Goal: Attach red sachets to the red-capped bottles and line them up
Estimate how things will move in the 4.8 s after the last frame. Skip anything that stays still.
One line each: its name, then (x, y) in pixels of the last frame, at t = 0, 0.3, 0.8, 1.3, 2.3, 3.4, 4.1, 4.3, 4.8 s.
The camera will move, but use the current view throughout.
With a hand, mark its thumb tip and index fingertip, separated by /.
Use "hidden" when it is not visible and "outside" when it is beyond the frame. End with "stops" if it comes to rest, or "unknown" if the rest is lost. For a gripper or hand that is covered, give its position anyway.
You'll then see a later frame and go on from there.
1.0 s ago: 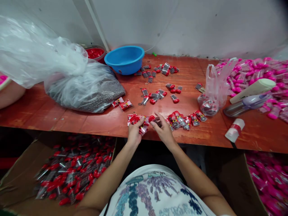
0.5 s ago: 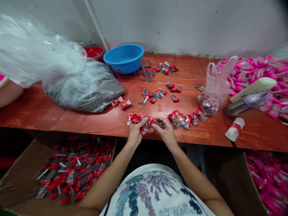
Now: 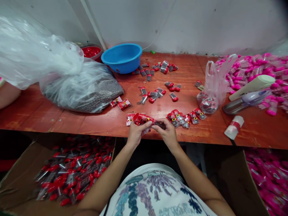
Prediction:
bunch of red sachets: (142, 120) (144, 119) (145, 120) (149, 120) (139, 122) (134, 122) (137, 119) stops
small red-capped bottle: (157, 123) (158, 124) (158, 124) (160, 123) (149, 117) hidden hidden hidden hidden
small red-capped bottle: (153, 98) (153, 98) (153, 98) (153, 98) (153, 98) (147, 119) (152, 122) stops
left hand: (151, 122)/(145, 115) (154, 124)/(150, 118) (156, 126)/(151, 120) (157, 126)/(154, 121) (146, 120)/(143, 116) (136, 115)/(133, 115) (145, 118)/(141, 115) (146, 119)/(139, 113) (147, 121)/(142, 116)
right hand: (154, 126)/(156, 121) (157, 125)/(159, 122) (157, 128)/(158, 121) (158, 129)/(158, 119) (150, 116)/(144, 112) (148, 123)/(148, 116) (151, 124)/(150, 118) stops

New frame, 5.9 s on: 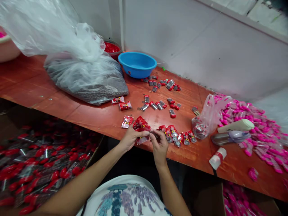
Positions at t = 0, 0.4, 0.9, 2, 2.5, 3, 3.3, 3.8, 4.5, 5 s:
small red-capped bottle: (172, 113) (172, 113) (172, 113) (172, 113) (172, 113) (175, 115) (151, 132) (151, 132) (152, 132) (152, 135)
left hand: (149, 132)/(146, 124) (148, 129)/(145, 125) (149, 132)/(146, 128) (147, 127)/(145, 123) (144, 123)/(141, 121) (142, 123)/(141, 124) (143, 123)/(141, 124) (144, 124)/(142, 125) (145, 126)/(143, 126) (150, 131)/(146, 128)
right hand: (152, 135)/(153, 131) (150, 135)/(153, 132) (151, 137)/(152, 127) (149, 129)/(147, 124) (173, 116)/(169, 113) (181, 112)/(174, 111) (150, 134)/(151, 123) (149, 134)/(152, 125) (148, 135)/(150, 126) (149, 137)/(152, 132)

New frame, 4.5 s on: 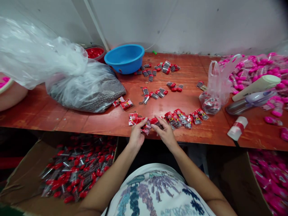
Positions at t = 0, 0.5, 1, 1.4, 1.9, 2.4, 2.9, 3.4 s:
bunch of red sachets: (143, 124) (144, 121) (145, 121) (143, 121) (145, 120) (146, 119) (147, 118) (149, 119)
small red-capped bottle: (156, 122) (157, 124) (159, 124) (159, 125) (160, 127) stops
left hand: (148, 119)/(146, 119) (152, 122)/(148, 120) (153, 125)/(149, 122) (154, 126)/(149, 119) (156, 125)/(153, 123) (156, 124)/(153, 122) (156, 122)/(152, 120) (158, 126)/(154, 122)
right hand: (152, 126)/(153, 117) (154, 128)/(156, 122) (156, 127)/(156, 120) (157, 128)/(157, 121) (157, 130)/(158, 123) (158, 130)/(158, 120) (157, 130)/(158, 121) (159, 129)/(159, 122)

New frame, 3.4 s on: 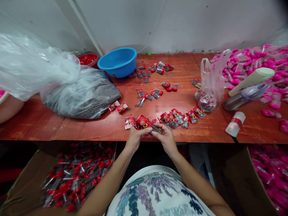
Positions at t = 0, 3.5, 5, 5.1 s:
bunch of red sachets: (142, 122) (122, 125) (133, 123) (133, 123)
small red-capped bottle: (142, 101) (134, 110) (148, 126) (149, 126)
left hand: (152, 129)/(148, 126) (121, 119)/(120, 120) (144, 127)/(139, 117) (144, 128)/(139, 119)
right hand: (153, 132)/(153, 125) (136, 115)/(134, 111) (147, 130)/(148, 124) (148, 131)/(149, 124)

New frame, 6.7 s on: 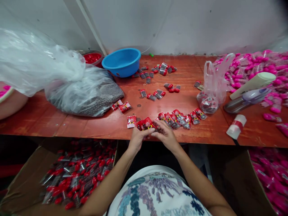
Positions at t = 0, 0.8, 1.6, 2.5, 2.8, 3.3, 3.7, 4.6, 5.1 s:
bunch of red sachets: (144, 124) (144, 127) (153, 124) (130, 121) (127, 122) (131, 123) (131, 122) (134, 122) (137, 121)
small red-capped bottle: (156, 127) (176, 117) (170, 121) hidden hidden hidden hidden hidden hidden
small red-capped bottle: (152, 97) (152, 97) (152, 97) (150, 97) (144, 109) (146, 122) (150, 122) (154, 126) (155, 127)
left hand: (153, 129)/(150, 126) (148, 125)/(147, 122) (162, 124)/(160, 121) (132, 115)/(131, 115) (128, 116)/(127, 117) (134, 117)/(133, 118) (138, 118)/(136, 118) (145, 125)/(140, 116) (148, 126)/(144, 117)
right hand: (153, 134)/(153, 121) (178, 120)/(180, 115) (173, 125)/(174, 118) (150, 101)/(148, 97) (145, 111)/(143, 109) (145, 127)/(143, 120) (151, 128)/(149, 120) (153, 131)/(151, 124) (154, 131)/(153, 125)

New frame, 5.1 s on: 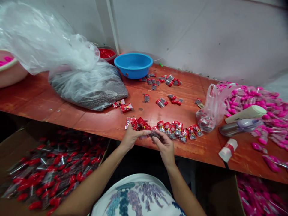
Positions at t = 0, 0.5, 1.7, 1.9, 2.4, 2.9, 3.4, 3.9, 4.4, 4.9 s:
bunch of red sachets: (140, 124) (142, 125) (143, 127) (145, 125) (144, 128) (147, 131) (147, 130) (146, 133) (149, 133) (150, 133)
small red-capped bottle: (154, 133) (158, 134) (161, 133) (161, 134) (163, 136) (164, 139) (167, 138) (167, 143) (169, 144) (168, 142)
left hand: (151, 131)/(147, 121) (153, 129)/(148, 130) (151, 131)/(148, 126) (153, 132)/(149, 130) (152, 129)/(149, 129) (154, 132)/(151, 133) (156, 136)/(153, 134) (157, 140)/(152, 128) (158, 140)/(153, 131) (160, 140)/(154, 127)
right hand: (155, 138)/(155, 131) (157, 139)/(156, 133) (159, 139)/(159, 133) (159, 139)/(159, 133) (158, 140)/(159, 133) (157, 141)/(157, 134) (160, 141)/(161, 134) (158, 144)/(159, 136) stops

